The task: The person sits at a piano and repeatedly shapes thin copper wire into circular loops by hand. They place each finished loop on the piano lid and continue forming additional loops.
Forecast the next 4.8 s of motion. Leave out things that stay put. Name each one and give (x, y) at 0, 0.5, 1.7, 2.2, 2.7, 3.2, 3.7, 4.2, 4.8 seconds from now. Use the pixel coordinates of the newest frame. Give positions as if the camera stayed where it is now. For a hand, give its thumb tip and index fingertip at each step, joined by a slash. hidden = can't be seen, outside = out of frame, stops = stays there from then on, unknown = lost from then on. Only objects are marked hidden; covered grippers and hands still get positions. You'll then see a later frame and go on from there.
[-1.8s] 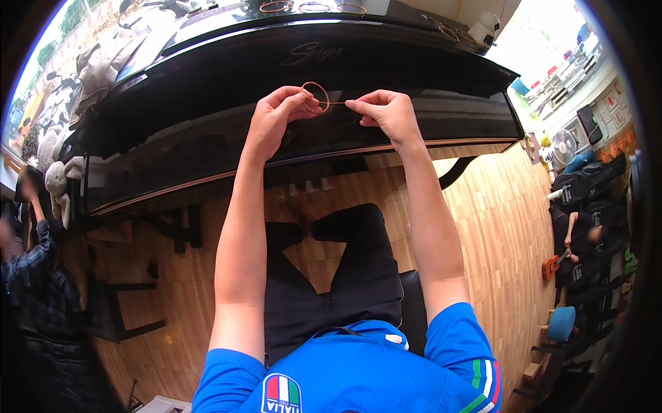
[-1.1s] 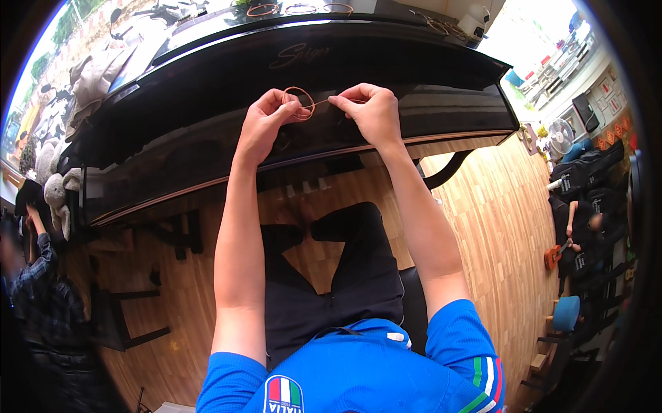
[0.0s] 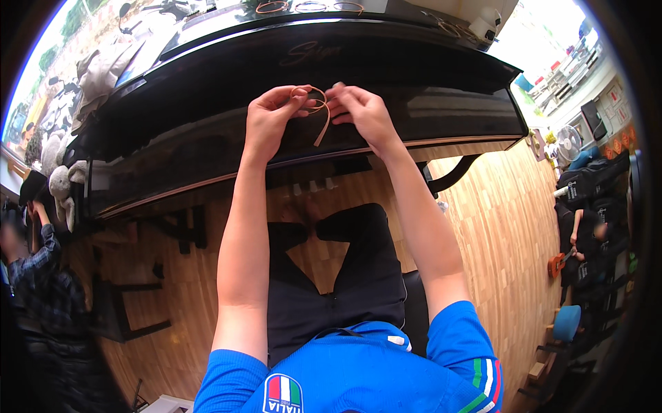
copper wire loop: (310, 101) (309, 106) (301, 83) (311, 89) (320, 99) (326, 114) (318, 102) (322, 105) (327, 110)
left hand: (302, 94)/(305, 90) (306, 95)/(310, 84) (294, 88)/(299, 82) (297, 87)/(307, 86) (308, 95)/(317, 94) (319, 104)/(325, 103) (307, 96)/(316, 95) (306, 99)/(311, 78) (316, 107)/(318, 97)
right hand: (345, 84)/(327, 98) (322, 100)/(322, 107) (349, 91)/(340, 89) (336, 101)/(331, 95) (332, 98)/(326, 97) (336, 97)/(327, 97) (340, 92)/(332, 85) (337, 100)/(328, 94) (338, 102)/(329, 93)

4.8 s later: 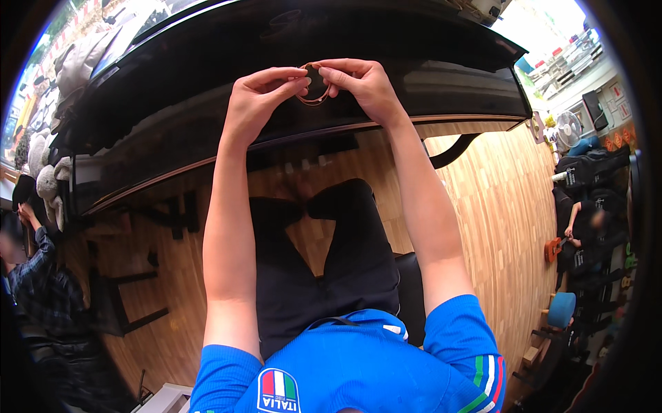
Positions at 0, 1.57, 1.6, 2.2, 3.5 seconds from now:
copper wire loop: (313, 84) (307, 79) (306, 80) (308, 79) outside
left hand: (300, 81)/(303, 69) (286, 73)/(293, 73) (287, 73)/(293, 73) (290, 77)/(290, 71) outside
right hand: (326, 74)/(316, 65) (325, 72)/(319, 69) (325, 72)/(319, 69) (325, 75)/(320, 69) (335, 61)/(327, 67)

